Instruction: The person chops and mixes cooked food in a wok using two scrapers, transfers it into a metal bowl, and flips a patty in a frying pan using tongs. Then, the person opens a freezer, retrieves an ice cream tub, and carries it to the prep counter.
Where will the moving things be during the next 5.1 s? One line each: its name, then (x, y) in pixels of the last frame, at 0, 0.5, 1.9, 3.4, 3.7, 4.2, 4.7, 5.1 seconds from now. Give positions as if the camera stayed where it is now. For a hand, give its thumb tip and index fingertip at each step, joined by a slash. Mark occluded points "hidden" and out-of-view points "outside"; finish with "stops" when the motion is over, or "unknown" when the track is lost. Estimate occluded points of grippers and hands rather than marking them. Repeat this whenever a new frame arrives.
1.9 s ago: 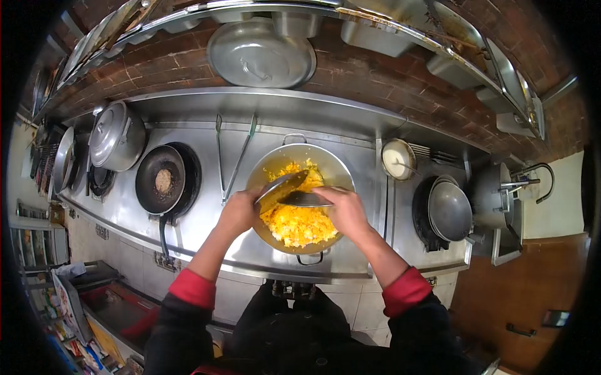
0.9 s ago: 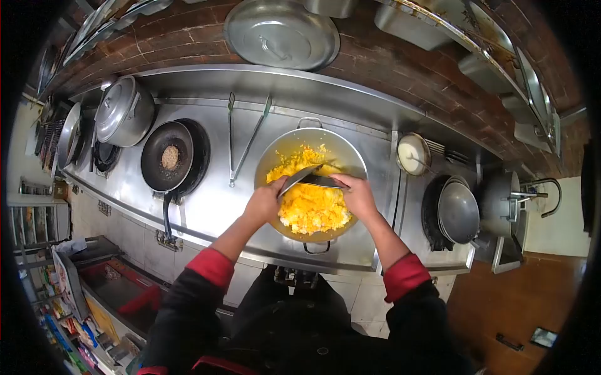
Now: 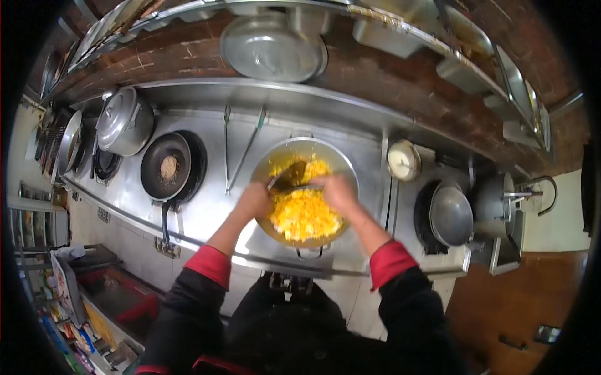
round metal plate scraper: (287, 176) (267, 164) (274, 172) (261, 169) (254, 175) (268, 175) (287, 169) (291, 184)
round metal plate scraper: (304, 187) (321, 159) (332, 172) (328, 168) (300, 163) (328, 173) (319, 177) (295, 211)
left hand: (265, 196)/(270, 181) (264, 189)/(263, 179) (274, 192)/(270, 181) (251, 184)/(250, 172) (249, 185)/(244, 175) (271, 191)/(269, 185) (266, 190)/(274, 168) (268, 188)/(279, 178)
right hand: (328, 189)/(312, 180) (335, 170)/(328, 160) (344, 183)/(344, 173) (349, 169)/(335, 155) (321, 150)/(306, 146) (343, 176)/(345, 174) (342, 189)/(329, 171) (324, 209)/(310, 197)

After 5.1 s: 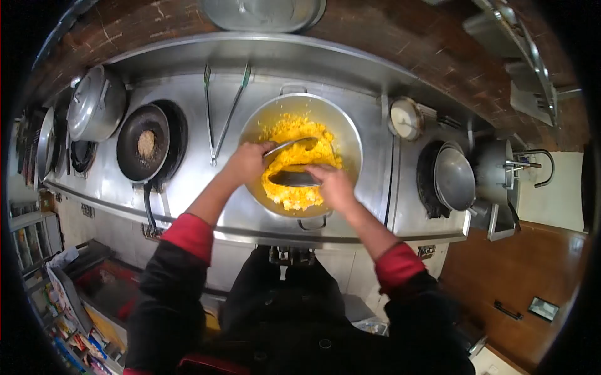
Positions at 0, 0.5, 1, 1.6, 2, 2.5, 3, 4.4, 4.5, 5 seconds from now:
round metal plate scraper: (288, 146) (271, 124) (282, 143) (273, 137) (274, 172) (255, 138) (270, 115) (259, 145) (260, 133) (271, 112)
round metal plate scraper: (295, 177) (341, 137) (321, 141) (315, 171) (315, 189) (353, 124) (339, 121) (327, 139) (347, 127) (338, 123)
yellow cooked rice: (299, 162) (302, 164) (302, 171) (301, 166) (302, 165) (309, 161) (303, 148) (305, 172) (307, 166) (303, 154)
left hand: (261, 153)/(273, 140) (255, 150)/(256, 142) (255, 158)/(262, 137) (252, 153)/(253, 142) (275, 198)/(265, 185) (249, 146)/(242, 129) (263, 148)/(261, 118) (251, 176)/(247, 147) (247, 159)/(243, 133) (261, 143)/(260, 117)
right hand: (328, 172)/(312, 159) (355, 150)/(355, 138) (350, 144)/(339, 130) (339, 175)/(325, 162) (335, 172)/(317, 171) (372, 131)/(368, 117) (359, 135)/(354, 116) (362, 153)/(346, 135) (368, 143)/(360, 118) (360, 142)/(354, 119)

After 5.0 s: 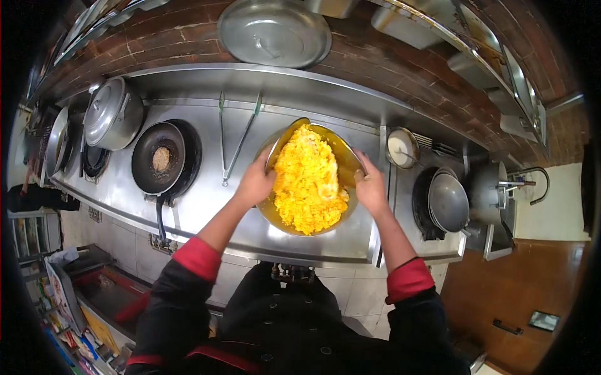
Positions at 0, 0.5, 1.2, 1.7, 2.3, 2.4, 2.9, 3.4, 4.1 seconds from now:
round metal plate scraper: (282, 142) (266, 155) (297, 164) (296, 158) (292, 159) (298, 162) (278, 163) (275, 154) (294, 174)
round metal plate scraper: (339, 154) (318, 154) (327, 171) (320, 178) (315, 187) (301, 194) (305, 175) (327, 150) (324, 180)
yellow cooked rice: (308, 180) (308, 194) (313, 194) (312, 199) (310, 201) (314, 185) (311, 192) (309, 187) (312, 199)
left hand: (272, 169)/(272, 146) (265, 171)/(257, 152) (275, 185)/(282, 160) (275, 171)/(287, 157) (272, 167)/(281, 155) (271, 171)/(279, 157) (275, 182)/(264, 167) (280, 173)/(274, 164) (279, 189)/(285, 172)
right hand: (358, 171)/(353, 150) (346, 154)/(337, 143) (355, 176)/(341, 158) (343, 187)/(327, 173) (337, 197)/(327, 183) (328, 199)/(321, 184) (326, 188)/(323, 173) (341, 159)/(342, 153) (341, 185)/(329, 175)

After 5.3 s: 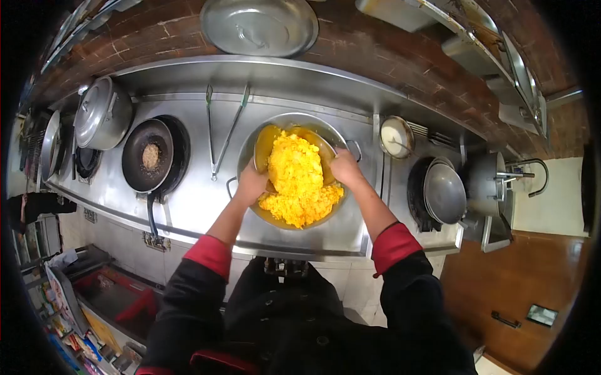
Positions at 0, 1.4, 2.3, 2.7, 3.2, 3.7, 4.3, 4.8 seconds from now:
round metal plate scraper: (265, 148) (281, 165) (278, 138) (278, 132) (273, 150) (290, 171) (300, 183) (249, 175)
round metal plate scraper: (317, 149) (295, 176) (345, 159) (331, 148) (307, 163) (298, 183) (312, 201) (328, 138)
yellow cooked rice: (298, 179) (295, 194) (295, 184) (294, 172) (285, 186) (302, 193) (308, 166) (309, 183)
left hand: (267, 169)/(263, 156) (255, 176)/(267, 158) (264, 142)/(266, 134) (263, 158)/(266, 143) (250, 170)/(262, 151) (266, 183)/(275, 166) (281, 194)/(282, 179) (252, 188)/(237, 177)
right hand: (330, 152)/(329, 150) (322, 176)/(305, 164) (352, 176)/(353, 161) (344, 172)/(343, 149) (331, 174)/(316, 156) (322, 185)/(307, 176) (327, 187)/(320, 187) (349, 136)/(332, 124)

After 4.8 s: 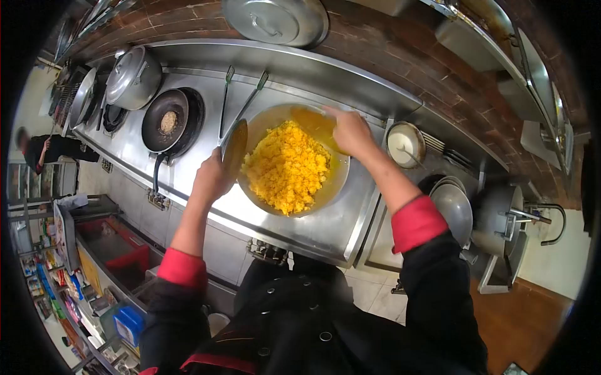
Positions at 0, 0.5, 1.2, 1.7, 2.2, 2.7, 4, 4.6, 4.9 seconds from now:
round metal plate scraper: (235, 149) (258, 128) (272, 158) (284, 157) (279, 153) (270, 142) (275, 143) (273, 149) (243, 143)
round metal plate scraper: (316, 127) (300, 122) (284, 175) (273, 185) (276, 176) (272, 169) (278, 167) (273, 178) (328, 141)
yellow cooked rice: (288, 167) (284, 161) (285, 161) (284, 166) (284, 161) (285, 157) (272, 177) (282, 165) (280, 169)
left hand: (233, 161)/(225, 149) (255, 161)/(250, 139) (252, 167)/(261, 153) (258, 162)/(273, 151) (256, 159)/(269, 150) (249, 156)/(260, 144) (252, 151)/(266, 139) (250, 156)/(259, 146) (240, 153)/(237, 137)
right hand: (338, 128)/(324, 114) (328, 131)/(308, 116) (310, 178)/(294, 167) (295, 188)/(285, 175) (297, 182)/(286, 169) (294, 175)/(282, 160) (300, 175)/(288, 160) (299, 180)/(287, 165) (345, 145)/(340, 133)

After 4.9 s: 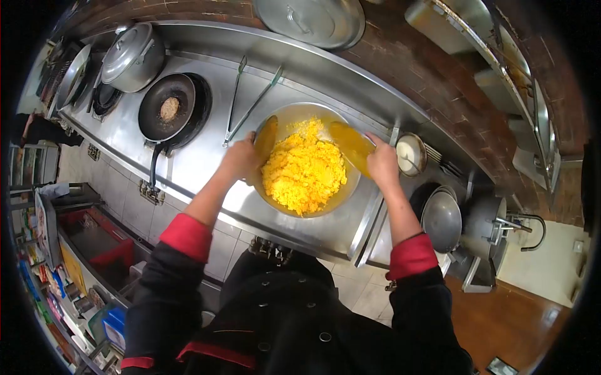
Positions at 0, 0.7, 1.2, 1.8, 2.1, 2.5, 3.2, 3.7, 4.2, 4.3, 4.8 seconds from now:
round metal plate scraper: (265, 141) (298, 141) (295, 150) (267, 146) (275, 127) (296, 160) (302, 161) (261, 144) (287, 140) (295, 154) (295, 155)
round metal plate scraper: (352, 147) (323, 157) (299, 175) (330, 138) (319, 130) (309, 173) (306, 186) (355, 138) (337, 135) (322, 159) (314, 182)
left hand: (261, 151)/(257, 133) (277, 152)/(294, 135) (271, 158)/(285, 141) (269, 157)/(262, 154) (266, 155)/(265, 134) (271, 171)/(283, 157) (275, 164)/(290, 151) (254, 157)/(251, 139) (271, 162)/(277, 134) (273, 166)/(284, 142) (271, 161)/(286, 147)
right hand: (369, 153)/(363, 141) (344, 167)/(333, 149) (325, 182)/(313, 167) (342, 139)/(338, 129) (344, 143)/(329, 124) (334, 175)/(320, 162) (329, 195)/(319, 179) (368, 142)/(364, 129) (356, 149)/(344, 130) (346, 165)/(331, 149) (329, 190)/(318, 175)

